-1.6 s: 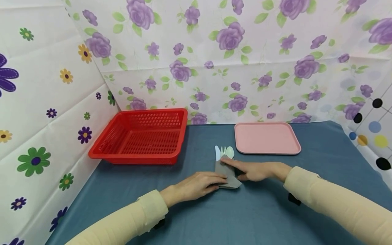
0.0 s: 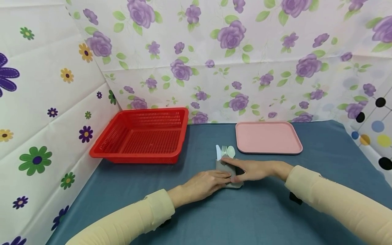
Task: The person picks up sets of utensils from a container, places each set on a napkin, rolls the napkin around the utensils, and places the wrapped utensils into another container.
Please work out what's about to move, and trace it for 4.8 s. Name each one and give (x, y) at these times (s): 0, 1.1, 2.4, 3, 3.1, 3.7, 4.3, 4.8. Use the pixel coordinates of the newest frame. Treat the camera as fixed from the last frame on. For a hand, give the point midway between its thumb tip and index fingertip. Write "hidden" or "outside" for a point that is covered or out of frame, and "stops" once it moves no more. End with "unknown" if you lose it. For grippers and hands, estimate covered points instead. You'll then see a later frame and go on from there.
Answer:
left hand: (226, 182) (223, 180) (222, 176) (220, 173) unknown

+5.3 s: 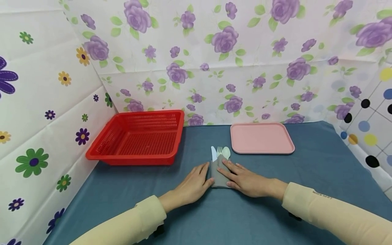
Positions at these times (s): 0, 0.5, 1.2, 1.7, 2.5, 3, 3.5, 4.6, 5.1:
gray napkin-wrapped utensil set: (221, 169) (221, 170) (221, 169) (222, 168) (221, 168) (222, 158) (222, 155) (222, 148) (223, 146)
left hand: (209, 169) (208, 164) (212, 169) (216, 173) (219, 170) (221, 160) (223, 159) (222, 153) (223, 153)

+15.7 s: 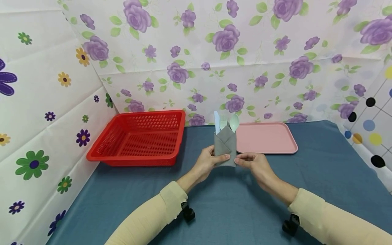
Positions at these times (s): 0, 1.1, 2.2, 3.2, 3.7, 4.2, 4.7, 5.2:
gray napkin-wrapped utensil set: (225, 142) (225, 143) (223, 140) (220, 138) (219, 138) (218, 137) (208, 128) (198, 124)
left hand: (226, 151) (225, 152) (223, 149) (220, 148) (219, 147) (218, 145) (209, 138) (198, 134)
right hand: (231, 157) (231, 157) (229, 163) (227, 162) (225, 156) (224, 152) (214, 145) (204, 140)

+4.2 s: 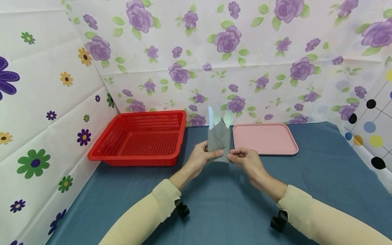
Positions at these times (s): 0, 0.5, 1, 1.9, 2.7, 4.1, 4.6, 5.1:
gray napkin-wrapped utensil set: (219, 137) (209, 129) (199, 124) (190, 122) (179, 124) (170, 126) (168, 127) (167, 128)
left hand: (219, 146) (210, 138) (200, 134) (191, 131) (181, 132) (171, 131) (169, 132) (168, 133)
right hand: (225, 152) (215, 145) (205, 140) (196, 138) (184, 139) (177, 139) stops

